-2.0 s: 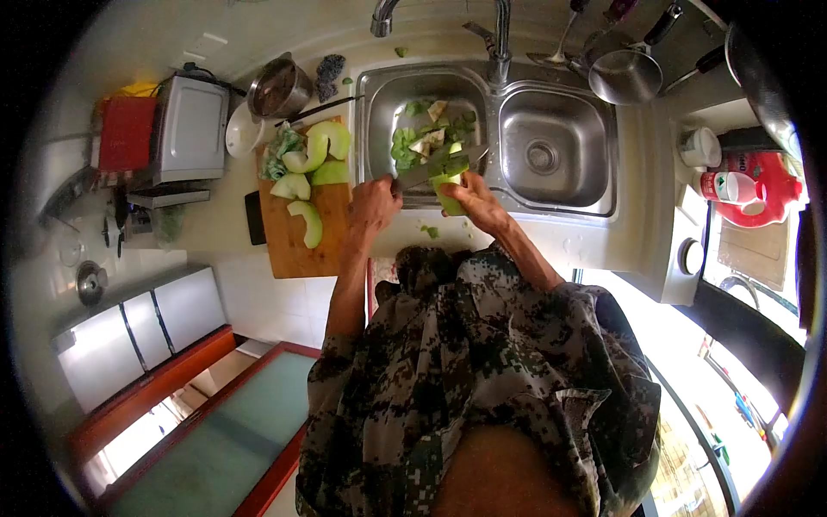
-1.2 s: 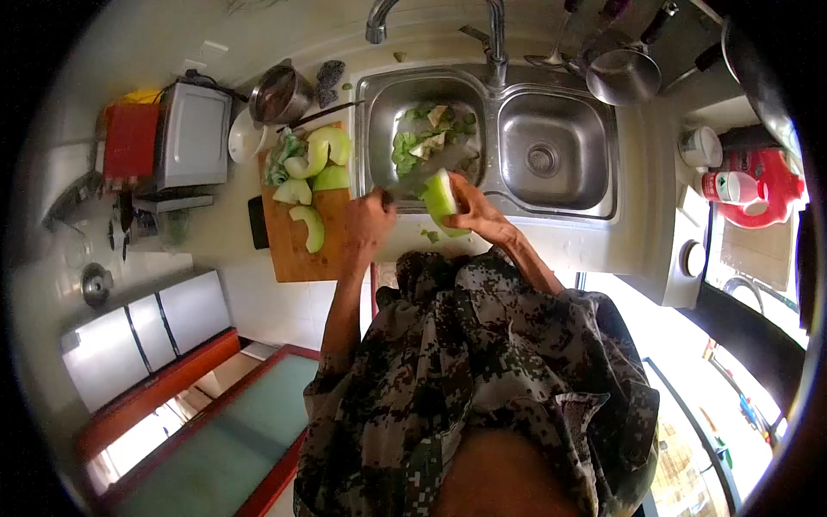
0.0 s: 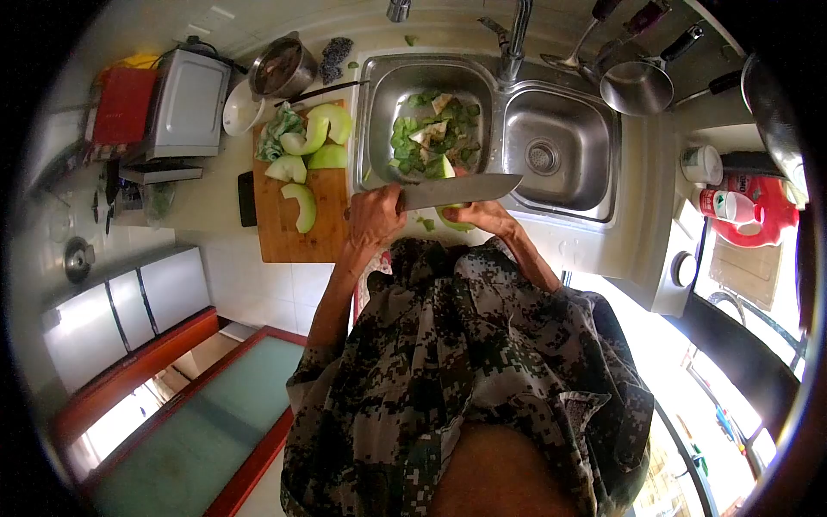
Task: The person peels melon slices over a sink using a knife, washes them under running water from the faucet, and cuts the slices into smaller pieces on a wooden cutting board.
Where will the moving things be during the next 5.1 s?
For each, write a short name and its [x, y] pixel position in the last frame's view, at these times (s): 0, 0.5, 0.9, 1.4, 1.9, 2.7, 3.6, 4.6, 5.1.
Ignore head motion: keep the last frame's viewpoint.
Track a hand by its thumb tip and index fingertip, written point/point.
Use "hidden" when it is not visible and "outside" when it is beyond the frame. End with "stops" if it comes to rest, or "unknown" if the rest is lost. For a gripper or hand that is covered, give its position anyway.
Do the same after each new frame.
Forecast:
kitchen knife with brown handle: [446, 191] [441, 185] [408, 162] [448, 180] [401, 153] [392, 145] [391, 142] [368, 150] [368, 146]
large peeled melon wedge: [451, 207] [453, 201] [451, 196] [451, 203] [448, 191] [437, 196] [430, 196] [422, 191] [411, 184]
left hand: [401, 203]/[394, 197] [404, 200]/[397, 194] [394, 185]/[387, 185] [406, 194]/[399, 190] [390, 193]/[379, 203] [423, 189]/[423, 198] [415, 188]/[416, 195] [402, 188]/[403, 193] [400, 182]/[403, 183]
right hand: [444, 216]/[437, 174] [445, 216]/[443, 177] [446, 235]/[447, 181] [452, 227]/[449, 178] [446, 223]/[447, 173] [447, 183]/[437, 182] [437, 186]/[426, 180] [424, 174]/[428, 168] [413, 170]/[408, 174]

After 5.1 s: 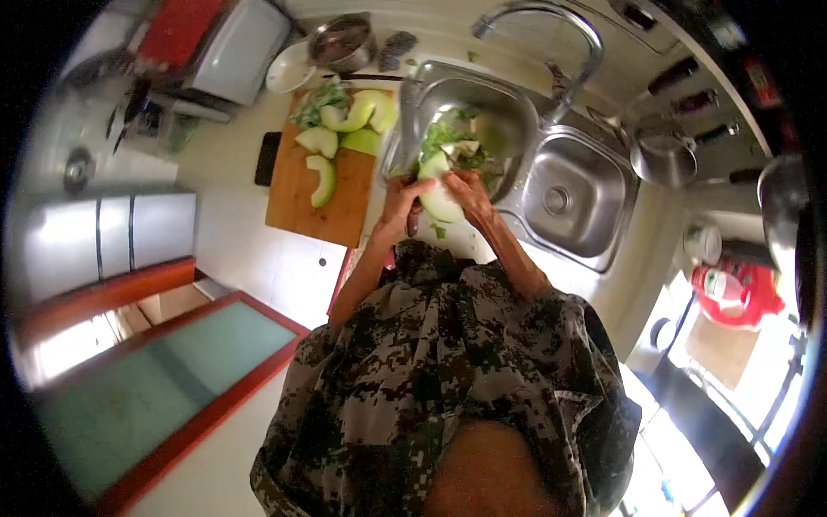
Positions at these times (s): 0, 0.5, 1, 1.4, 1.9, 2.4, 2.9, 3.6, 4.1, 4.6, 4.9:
kitchen knife with brown handle: [408, 140] [415, 137] [417, 137] [415, 134] [413, 129] [410, 125] [407, 115] [417, 119] [420, 122] stops
large peeled melon wedge: [438, 187] [436, 186] [439, 185] [438, 184] [442, 182] [442, 178] [439, 172] [449, 158] stops
left hand: [429, 183]/[431, 184] [428, 178]/[429, 182] [435, 178]/[435, 182] [432, 175]/[431, 183] [438, 170]/[437, 178] [435, 165]/[434, 162] [421, 153]/[426, 147] [440, 169]/[435, 170] [447, 169]/[443, 176] [445, 166]/[444, 169] [442, 166]/[440, 170]
right hand: [445, 175]/[436, 177] [438, 180]/[433, 179] [439, 178]/[442, 180] [441, 177]/[441, 183] [449, 172]/[454, 186] [449, 169]/[444, 176] [455, 165]/[443, 169] [452, 166]/[448, 157] [453, 161]/[451, 162] [456, 171]/[447, 163] [450, 174]/[443, 161]

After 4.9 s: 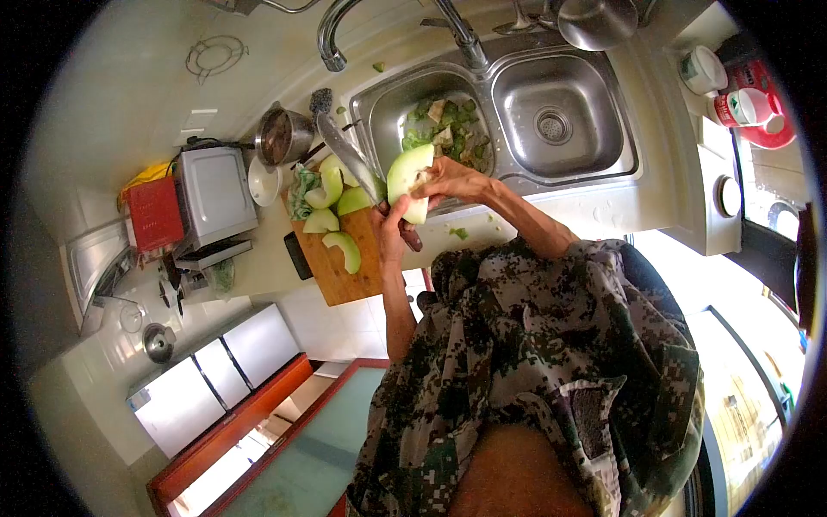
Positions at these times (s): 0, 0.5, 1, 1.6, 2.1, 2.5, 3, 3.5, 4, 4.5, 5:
left hand: [401, 196]/[406, 197] [405, 196]/[410, 198] [411, 192]/[414, 200] [407, 184]/[412, 189] [407, 187]/[410, 188] [409, 186]/[413, 184] [400, 184]/[413, 182] [401, 180]/[404, 182] stops
right hand: [415, 195]/[407, 185] [415, 197]/[407, 183] [411, 190]/[411, 183] [416, 183]/[412, 177] [418, 184]/[414, 181] [420, 186]/[414, 177] [421, 184]/[415, 182] [429, 160]/[427, 153] [421, 185]/[424, 196] [424, 182]/[421, 190] [423, 194]/[419, 199]

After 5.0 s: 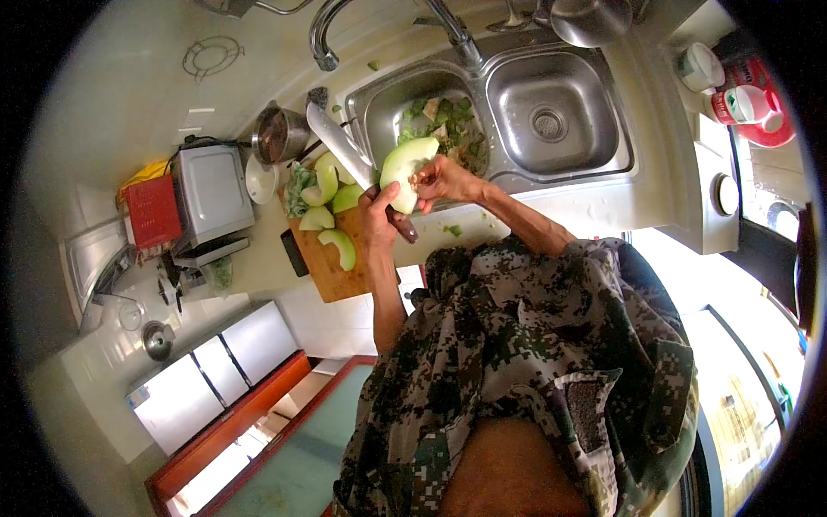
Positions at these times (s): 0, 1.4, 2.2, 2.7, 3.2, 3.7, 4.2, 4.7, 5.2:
kitchen knife with brown handle: [353, 160] [351, 161] [355, 163] [362, 164] [363, 166] [366, 170] [356, 182] [366, 162] [360, 162]
large peeled melon wedge: [402, 172] [404, 168] [406, 167] [411, 164] [409, 163] [408, 163] [381, 172] [382, 165] [388, 159]
left hand: [395, 185]/[400, 183] [397, 187]/[406, 177] [403, 185]/[414, 175] [409, 185]/[417, 177] [410, 187]/[416, 182] [408, 186]/[413, 185] [370, 192]/[390, 184] [370, 183]/[399, 175] [373, 178]/[393, 171]
right hand: [415, 192]/[411, 196] [411, 187]/[413, 194] [414, 188]/[416, 194] [419, 171]/[416, 178] [419, 173]/[424, 178] [416, 166]/[420, 175] [416, 170]/[412, 162] [409, 170]/[406, 173] [398, 168]/[400, 167]

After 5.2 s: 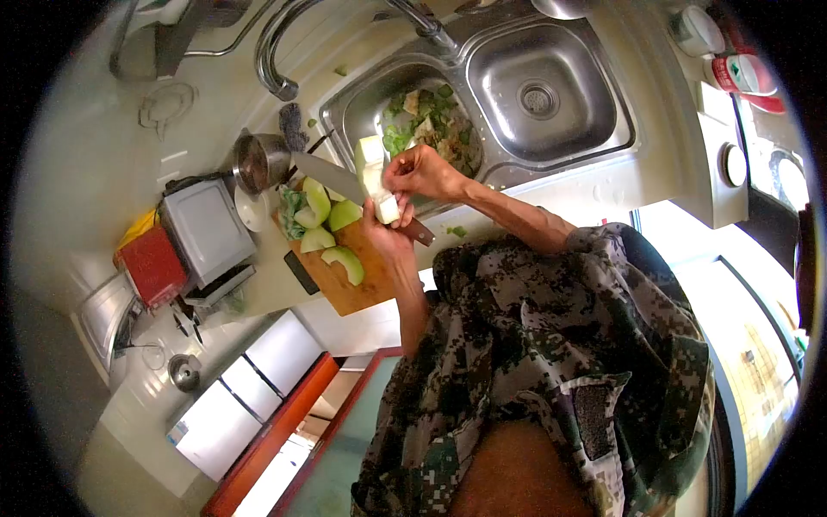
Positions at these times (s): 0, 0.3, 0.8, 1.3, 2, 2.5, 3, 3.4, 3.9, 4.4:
kitchen knife with brown handle: [346, 186] [322, 189] [290, 149] [290, 124] [313, 204] [328, 246] [330, 285] [336, 277] [368, 151] [355, 136]
large peeled melon wedge: [375, 178] [359, 166] [329, 134] [329, 111] [322, 106] [339, 105] [345, 96] [372, 117] [461, 106] [458, 123]
left hand: [363, 200]/[383, 188] [363, 186]/[368, 185] [337, 148]/[334, 164] [336, 119]/[336, 129] [336, 107]/[336, 116] [358, 254]/[360, 259] [348, 288]/[346, 293] [361, 285]/[351, 291] [392, 181]/[385, 182] [369, 166]/[383, 167]
right hand: [387, 188]/[389, 185] [422, 160]/[414, 151] [367, 56]/[354, 45] [370, 16]/[380, 16] [329, 104]/[346, 94] [330, 94]/[332, 110] [333, 85]/[333, 92] [369, 107]/[368, 112] [457, 102]/[460, 112] [461, 127]/[461, 134]

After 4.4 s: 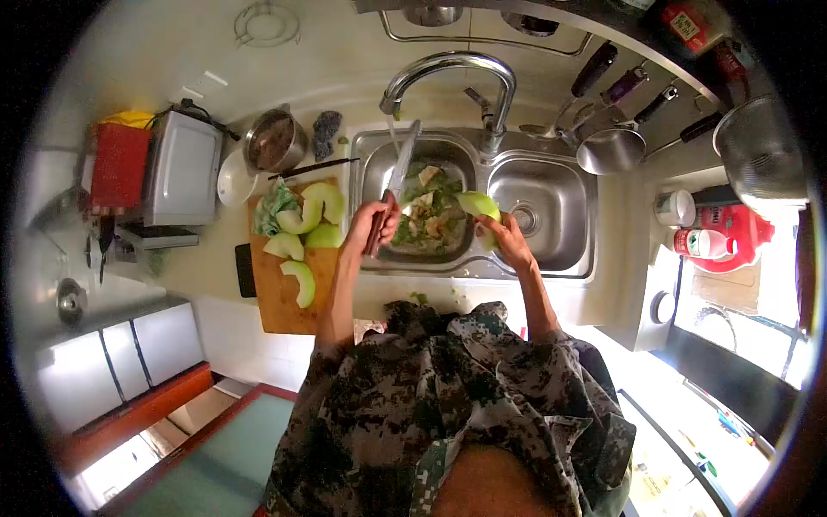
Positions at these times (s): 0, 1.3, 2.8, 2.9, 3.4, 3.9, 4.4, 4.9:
kitchen knife with brown handle: [398, 176] [274, 297] [269, 288] stops
large peeled melon wedge: [481, 211] [405, 152] [394, 144] [398, 148] [387, 144] [382, 143] [431, 150] [399, 134]
crescent melon slice: [304, 280] [302, 280] [389, 189] [372, 215] [336, 256] [308, 291] stops
short melon chunk: [284, 247] [284, 247] [284, 247] [284, 247] [284, 247] [276, 260] [403, 149] [384, 140]
left hand: [392, 207]/[401, 214] [323, 292]/[299, 286] [384, 218]/[378, 192] [368, 248]/[360, 228] [301, 258]/[280, 251] [283, 259]/[279, 255] [383, 145]/[394, 138] [266, 206]/[256, 201]
right hand: [484, 215]/[476, 220] [411, 161]/[409, 165] [410, 126]/[400, 135] [406, 147]/[399, 154] [383, 150]/[379, 150] [381, 145]/[383, 142] [432, 158]/[420, 152] [400, 140]/[388, 134]

